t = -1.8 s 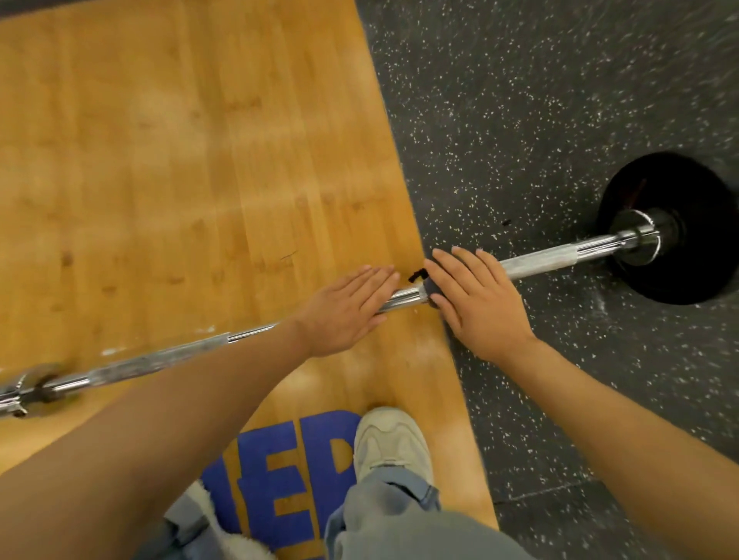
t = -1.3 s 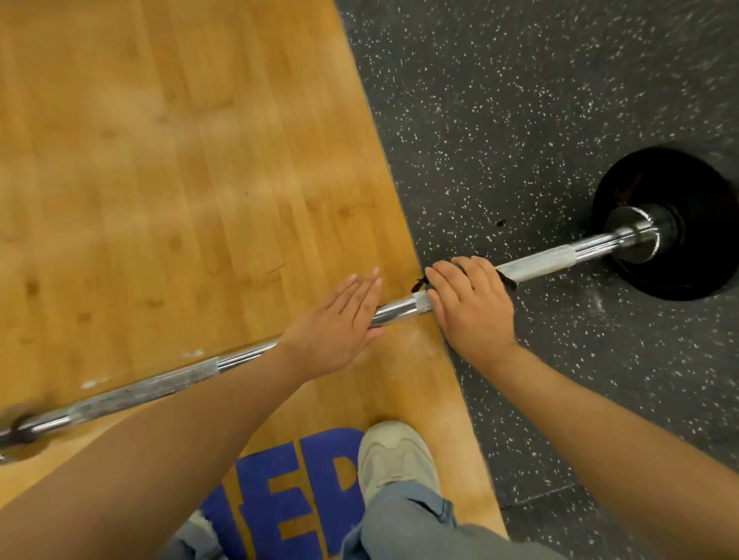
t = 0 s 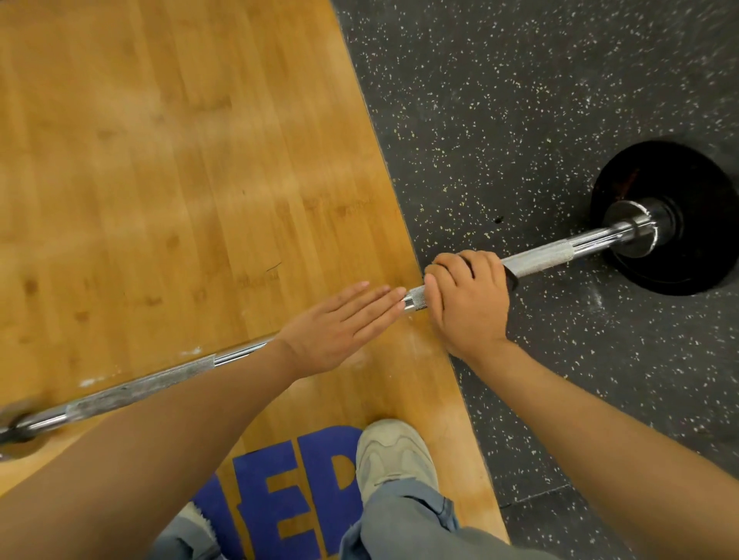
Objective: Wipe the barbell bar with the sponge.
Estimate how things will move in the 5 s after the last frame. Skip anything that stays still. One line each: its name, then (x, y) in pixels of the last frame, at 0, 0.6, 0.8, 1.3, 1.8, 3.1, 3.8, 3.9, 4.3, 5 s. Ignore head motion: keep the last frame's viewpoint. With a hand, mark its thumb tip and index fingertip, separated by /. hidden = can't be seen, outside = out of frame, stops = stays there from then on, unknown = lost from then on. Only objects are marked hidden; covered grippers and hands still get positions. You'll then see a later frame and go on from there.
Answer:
black sponge: (476, 275) (435, 289) (455, 273) (456, 277) (457, 280) (449, 280) (464, 286) (471, 283) (469, 283) (450, 284)
left hand: (361, 319)/(400, 297) (381, 332)/(397, 293) (379, 331)/(395, 292) (378, 313)/(374, 276) (376, 311)/(373, 278) (369, 302)/(361, 275) stops
right hand: (429, 268)/(431, 268) (423, 292)/(422, 273) (443, 266)/(444, 263) (446, 265)/(446, 269) (427, 266)/(428, 276) (436, 268)/(432, 273) (450, 273)/(449, 268) (470, 258)/(468, 261) (457, 280)/(452, 253) (427, 279)/(432, 250)

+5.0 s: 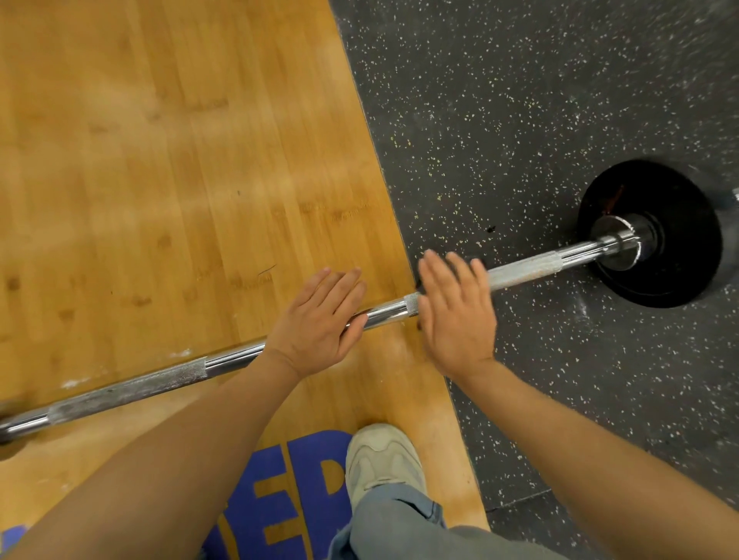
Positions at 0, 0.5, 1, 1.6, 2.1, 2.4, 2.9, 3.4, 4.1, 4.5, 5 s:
black sponge: (445, 291) (443, 293) hidden hidden (452, 289) (522, 265) (481, 280) (442, 294) (472, 278) (427, 289) (468, 283)
right hand: (423, 286)/(427, 257) (421, 296)/(421, 258) (424, 295)/(420, 256) (423, 292)/(407, 259) (423, 295)/(407, 265) (496, 279)/(476, 250) (465, 289)/(443, 264) (417, 304)/(399, 279) (455, 278)/(449, 255) (406, 289)/(401, 268) (441, 277)/(434, 256)

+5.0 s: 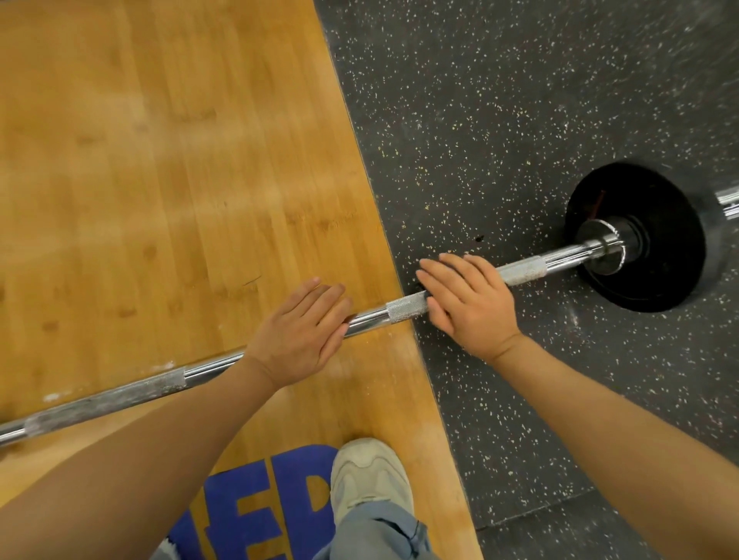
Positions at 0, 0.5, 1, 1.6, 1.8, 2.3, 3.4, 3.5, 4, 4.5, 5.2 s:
black sponge: (453, 293) (459, 296) (456, 296) (464, 294) (453, 286) (471, 280) (528, 268) (546, 262) (549, 262) (549, 262) (527, 268)
right hand: (426, 287)/(419, 266) (440, 287)/(436, 260) (443, 281)/(441, 257) (448, 269)/(441, 265) (456, 265)/(453, 263) (473, 260)/(483, 241) (534, 243)/(546, 221) (559, 236)/(569, 221) (551, 234)/(560, 218) (549, 242)/(541, 230) (515, 243)/(506, 253)

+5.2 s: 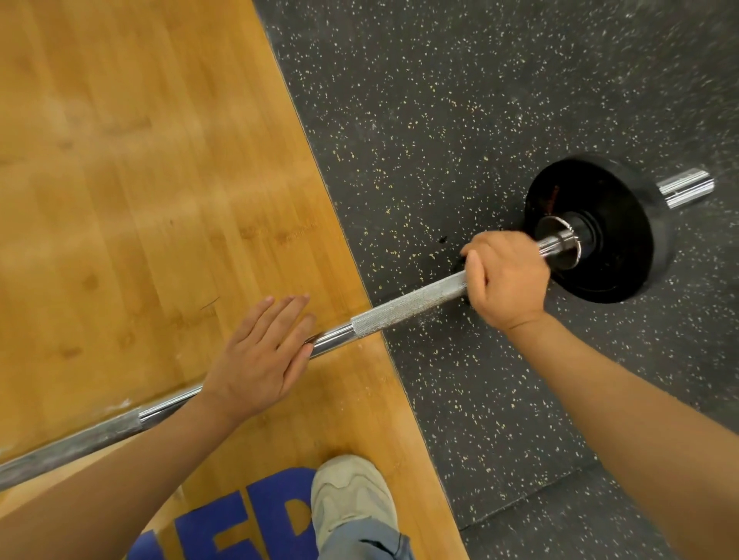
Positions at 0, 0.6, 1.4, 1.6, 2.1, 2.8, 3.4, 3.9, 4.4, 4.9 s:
black sponge: (490, 270) (481, 275) (510, 262) (489, 274) (479, 273) (468, 275) (458, 277) (395, 303) (460, 274) (418, 289)
right hand: (476, 247)/(469, 255) (462, 264)/(454, 245) (488, 255)/(481, 228) (465, 269)/(454, 238) (457, 265)/(447, 240) (484, 252)/(474, 229) (412, 269)/(402, 248) (370, 306)/(361, 276) (426, 256)/(422, 249) (391, 290)/(386, 262)

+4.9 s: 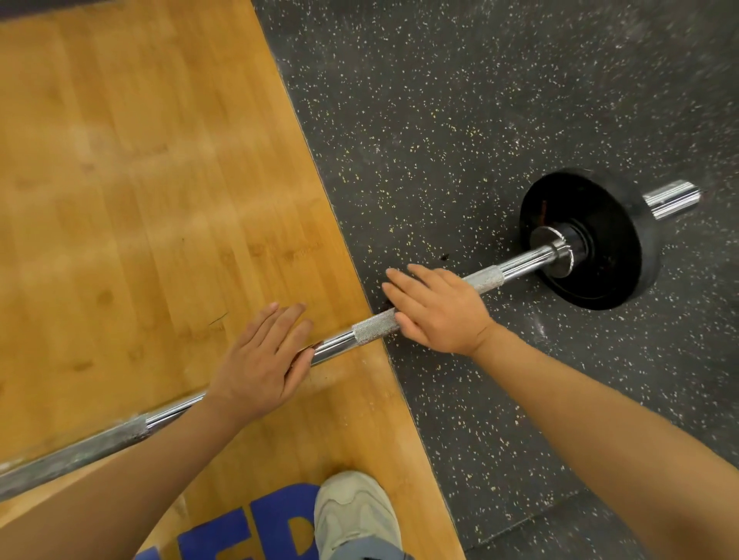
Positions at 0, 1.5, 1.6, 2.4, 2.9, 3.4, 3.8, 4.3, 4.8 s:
black sponge: (420, 305) (409, 327) (455, 348) hidden hidden hidden outside (735, 198) (655, 224)
left hand: (312, 340)/(303, 318) (262, 303)/(260, 266) (231, 299)/(235, 248) unknown
right hand: (394, 306)/(389, 279) (330, 305)/(367, 303) (330, 311)/(391, 304) unknown

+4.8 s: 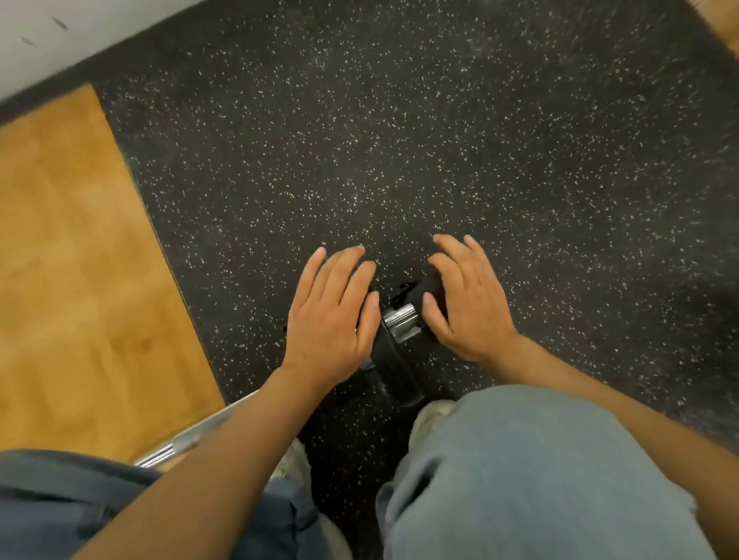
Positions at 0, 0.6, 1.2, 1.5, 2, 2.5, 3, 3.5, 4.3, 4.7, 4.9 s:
black sponge: (432, 296) (441, 299) (421, 310) (451, 302) (426, 308) (424, 307) (419, 311) (432, 306) (426, 309) (439, 304) (428, 305)
left hand: (369, 284)/(362, 259) (376, 304)/(365, 261) (376, 305)/(361, 267) (377, 310)/(366, 271) (382, 316)/(367, 280) (384, 314)/(363, 279) (382, 327)/(362, 280) (384, 331)/(364, 283) (385, 326)/(365, 283) (383, 323)/(362, 280) (389, 330)/(370, 284)
right hand: (425, 287)/(433, 257) (435, 286)/(427, 253) (392, 298)/(401, 269) (442, 280)/(452, 249) (410, 300)/(412, 275) (416, 313)/(406, 280) (402, 316)/(404, 268) (412, 301)/(415, 278) (398, 322)/(391, 289) (393, 305)/(396, 283) (413, 321)/(405, 292)

